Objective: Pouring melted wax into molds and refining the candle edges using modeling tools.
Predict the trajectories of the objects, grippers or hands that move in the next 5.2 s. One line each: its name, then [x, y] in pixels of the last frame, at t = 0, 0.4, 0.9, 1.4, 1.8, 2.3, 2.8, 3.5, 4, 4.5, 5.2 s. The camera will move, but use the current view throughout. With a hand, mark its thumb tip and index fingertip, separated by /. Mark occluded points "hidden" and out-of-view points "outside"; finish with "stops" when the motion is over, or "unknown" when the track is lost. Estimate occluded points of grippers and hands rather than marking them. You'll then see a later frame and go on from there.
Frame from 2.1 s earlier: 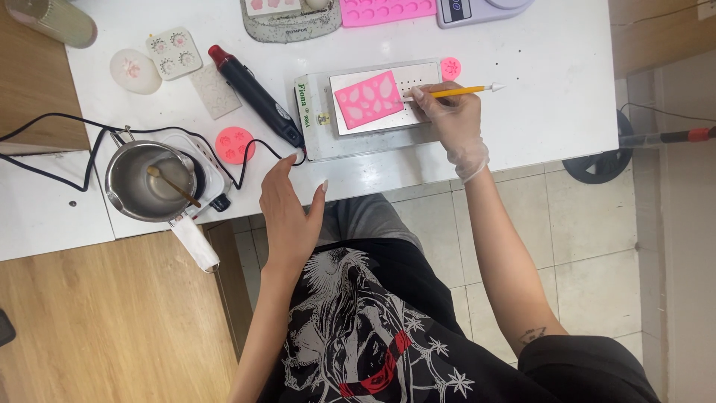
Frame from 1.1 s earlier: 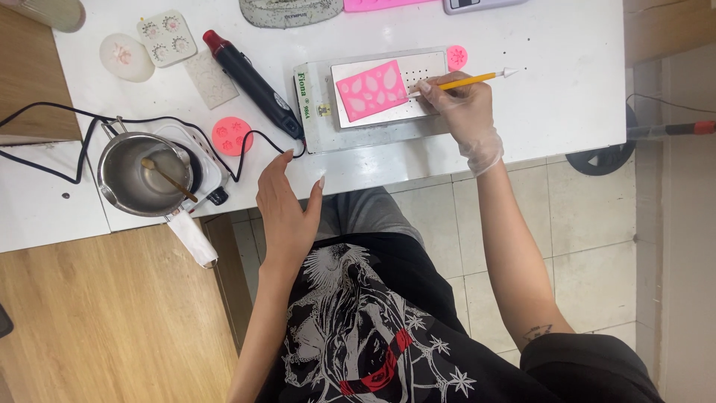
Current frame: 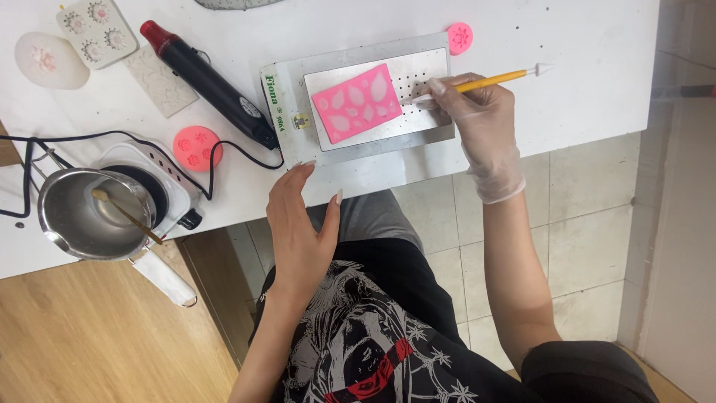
yellow modeling tool with white tips: [479, 84] [453, 97] [255, 157] [196, 176] [230, 184] [477, 125] [473, 106] stops
left hand: [336, 198]/[309, 166] [326, 220]/[299, 189] [140, 276]/[103, 291] [165, 249]/[194, 236] [170, 248]/[194, 236] [124, 260]/[87, 262] [292, 210]/[261, 192] [305, 206]/[281, 187] stops
right hand: [435, 84]/[428, 89] [414, 94]/[411, 107] [217, 160]/[211, 161] [164, 185]/[161, 175] [205, 192]/[204, 183] [433, 122]/[426, 117] [430, 101]/[427, 104] [421, 103]/[420, 108] [426, 99]/[423, 102] stops

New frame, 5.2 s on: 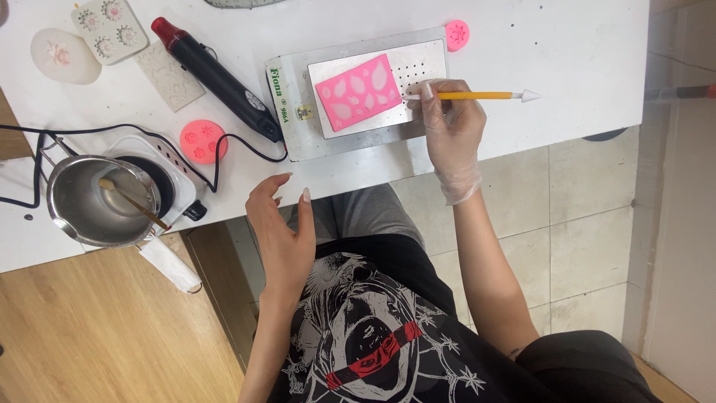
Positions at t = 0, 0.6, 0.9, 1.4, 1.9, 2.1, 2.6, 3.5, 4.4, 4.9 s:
yellow modeling tool with white tips: [470, 95] [470, 94] [467, 90] [466, 86] [468, 86] [467, 84] [484, 92] [244, 325] [126, 270] [171, 229]
left hand: [307, 195]/[285, 178] [308, 196]/[288, 177] [308, 196]/[289, 177] [309, 196]/[292, 178] [312, 199]/[296, 180] [311, 199]/[296, 181] [298, 212]/[280, 195] [216, 314]/[267, 304] [133, 273]/[158, 254] [158, 229]/[184, 217]
right hand: [425, 88]/[423, 90] [423, 85]/[421, 88] [420, 85]/[418, 87] [419, 83]/[416, 84] [420, 80]/[416, 80] [422, 77]/[417, 78] [451, 79]/[441, 93] [199, 311]/[145, 346] [199, 241]/[157, 243] [181, 225]/[136, 208]

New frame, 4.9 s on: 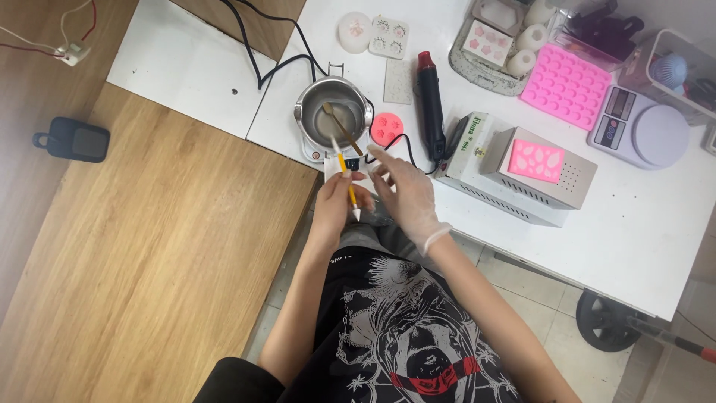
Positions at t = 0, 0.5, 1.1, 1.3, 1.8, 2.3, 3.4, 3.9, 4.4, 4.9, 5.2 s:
yellow modeling tool with white tips: [347, 179] [305, 171] [309, 175] [309, 175] [309, 178] [310, 177] [277, 171] [296, 173] [303, 173] stops
small long-handled gold spoon: [343, 130] [343, 118] [356, 106] [362, 107] [361, 117] [363, 120] [591, 205] [590, 216] [589, 213] [594, 213] [595, 212]
left hand: [344, 173]/[360, 179] [333, 182]/[316, 183] [334, 185]/[318, 191] [333, 184]/[318, 190] [332, 184]/[319, 196] [332, 184]/[319, 196] [306, 173]/[300, 191] [322, 172]/[311, 196] [329, 172]/[315, 197] [333, 174]/[319, 199] [334, 175]/[320, 200]
right hand: [372, 180]/[368, 149] [357, 139]/[360, 125] [381, 111]/[371, 110] [387, 116]/[378, 110] [389, 117]/[377, 116] [393, 118]/[380, 118] [627, 237]/[610, 223] [627, 246]/[609, 232] [627, 243]/[607, 230] [631, 244]/[611, 230] [634, 242]/[613, 229]

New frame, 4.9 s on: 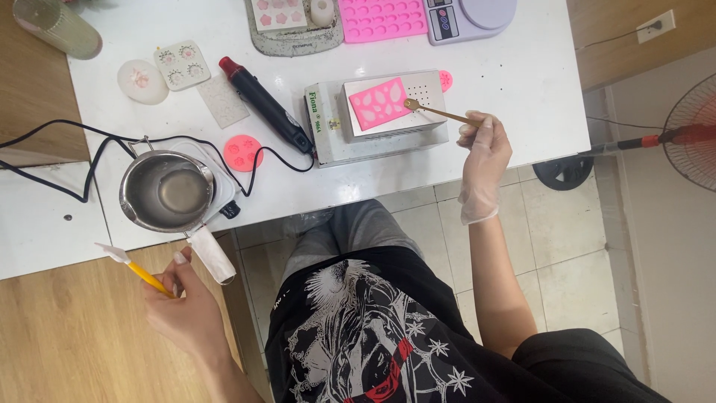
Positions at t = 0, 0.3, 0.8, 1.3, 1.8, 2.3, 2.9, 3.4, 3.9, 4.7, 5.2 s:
right hand: [489, 120]/[468, 117] [489, 118]/[467, 116] [487, 116]/[465, 116] [482, 117]/[462, 117] [473, 120]/[457, 116] [468, 119]/[454, 115] [459, 119]/[447, 117] [457, 123]/[444, 118] stops

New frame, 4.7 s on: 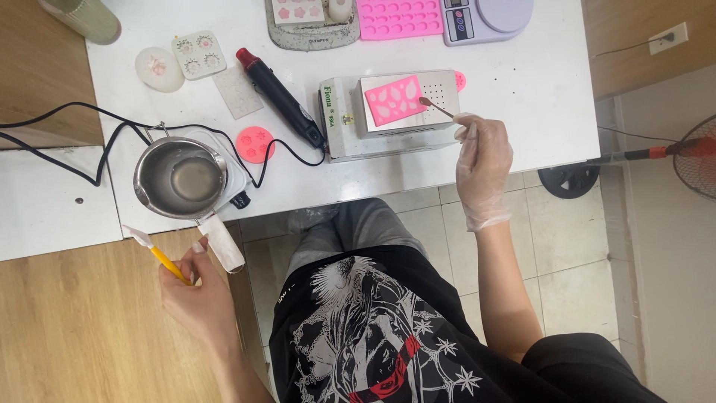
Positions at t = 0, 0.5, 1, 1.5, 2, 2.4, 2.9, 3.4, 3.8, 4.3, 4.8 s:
yellow modeling tool with white tips: [168, 263] [169, 262] [167, 263] [144, 282] [197, 277] [385, 206] [502, 153] [468, 154] [457, 150] [453, 150] [452, 152]
small long-handled gold spoon: [451, 115] [452, 114] [466, 100] [239, 186] [197, 180] stops
pink rectangular leaf mold: [395, 101] [395, 101] [395, 101] [395, 101] [395, 101] [395, 101] [395, 101] [392, 119] [389, 126] stops
left hand: [194, 245]/[198, 270] [194, 246]/[198, 268] [195, 245]/[198, 265] [161, 269]/[193, 258] [177, 267]/[198, 225] [365, 191]/[368, 169] [399, 168]/[372, 125] [391, 152]/[364, 111] [394, 159]/[362, 118] stops
right hand: [472, 127]/[461, 120] [472, 126]/[461, 120] [504, 119]/[486, 111] [273, 178]/[256, 180] [244, 205]/[230, 174] [391, 214]/[372, 186] [501, 135]/[485, 132] [450, 134]/[455, 138] [435, 127]/[439, 136] [429, 127]/[437, 138] [426, 131]/[436, 139]

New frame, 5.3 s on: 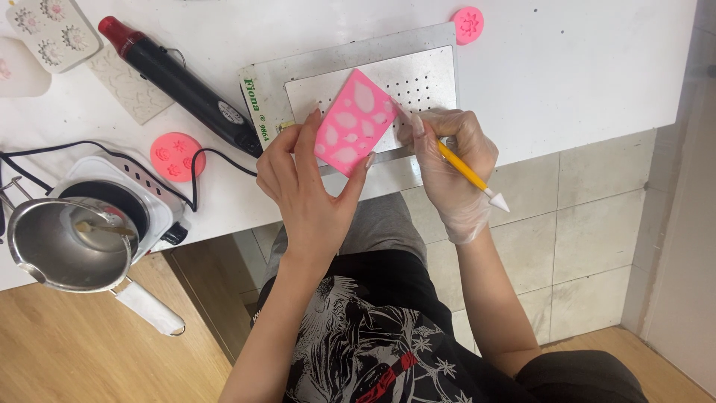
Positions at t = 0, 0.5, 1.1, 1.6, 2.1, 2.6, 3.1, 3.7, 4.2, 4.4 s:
yellow modeling tool with white tips: [452, 158] [462, 144] [456, 150] [455, 150] [459, 148] [447, 183] [156, 203] [157, 188] [308, 197] [468, 125]
pink rectangular leaf mold: [356, 122] [344, 118] [342, 116] [342, 116] [346, 114] [314, 78] stops
left hand: [366, 163]/[314, 115] [346, 157]/[300, 103] [346, 153]/[301, 101] [346, 152]/[300, 100] [348, 152]/[300, 99] [258, 218]/[192, 193] [133, 266]/[150, 254] [134, 249]/[168, 240] [128, 247]/[156, 234] [121, 252]/[131, 239]
right hand: [416, 120]/[429, 133] [427, 117]/[434, 125] [415, 122]/[427, 131] [413, 121]/[426, 131] [419, 116]/[433, 128] [405, 147]/[418, 155] [124, 204]/[139, 207] [119, 187]/[137, 194] [277, 200]/[275, 190] [416, 110]/[410, 101]

